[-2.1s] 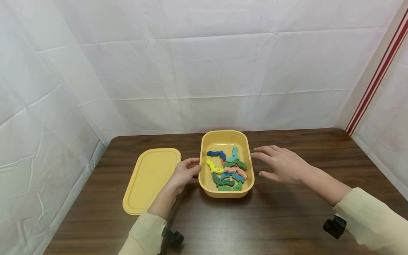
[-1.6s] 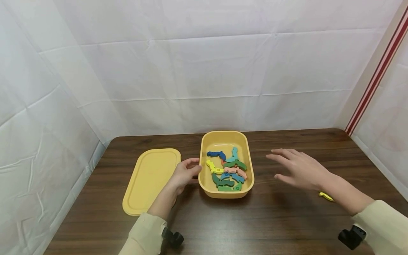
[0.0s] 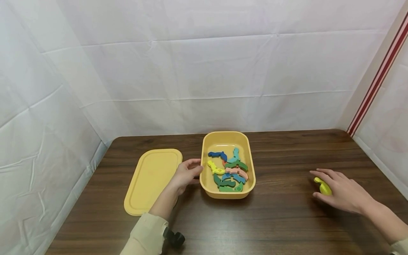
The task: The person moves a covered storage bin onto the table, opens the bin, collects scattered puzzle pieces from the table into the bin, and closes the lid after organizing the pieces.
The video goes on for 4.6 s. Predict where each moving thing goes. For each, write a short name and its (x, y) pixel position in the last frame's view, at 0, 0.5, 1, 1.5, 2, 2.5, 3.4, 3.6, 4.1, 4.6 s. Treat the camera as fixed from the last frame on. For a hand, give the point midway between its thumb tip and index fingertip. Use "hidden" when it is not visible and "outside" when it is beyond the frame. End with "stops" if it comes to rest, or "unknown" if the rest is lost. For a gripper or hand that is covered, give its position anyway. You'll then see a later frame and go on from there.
yellow turtle puzzle piece: (326, 188) (329, 188) (329, 189) (328, 187) (324, 184) (320, 179) (309, 167) (305, 164) (295, 156) (286, 152)
right hand: (302, 180) (310, 181) (311, 184) (312, 185) (308, 182) (305, 176) (295, 166) (291, 163) (282, 157) (274, 152)

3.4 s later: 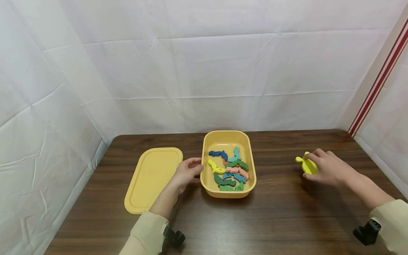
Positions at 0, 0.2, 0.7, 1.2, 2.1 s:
yellow turtle puzzle piece: (310, 166) (306, 164) (296, 156) (287, 152) hidden
right hand: (296, 165) (292, 163) (283, 157) (275, 152) unknown

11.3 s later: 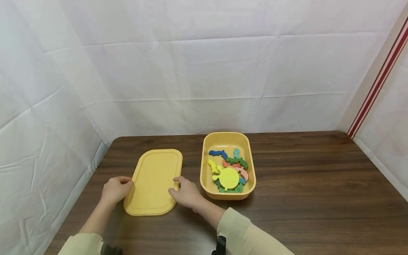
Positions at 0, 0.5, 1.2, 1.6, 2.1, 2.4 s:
yellow plastic bin lid: (154, 181) (152, 181) (148, 175) (150, 168) (160, 161) hidden
left hand: (131, 178) (129, 182) (125, 177) (127, 171) (135, 164) unknown
right hand: (169, 182) (168, 181) (168, 174) (173, 165) (183, 157) unknown

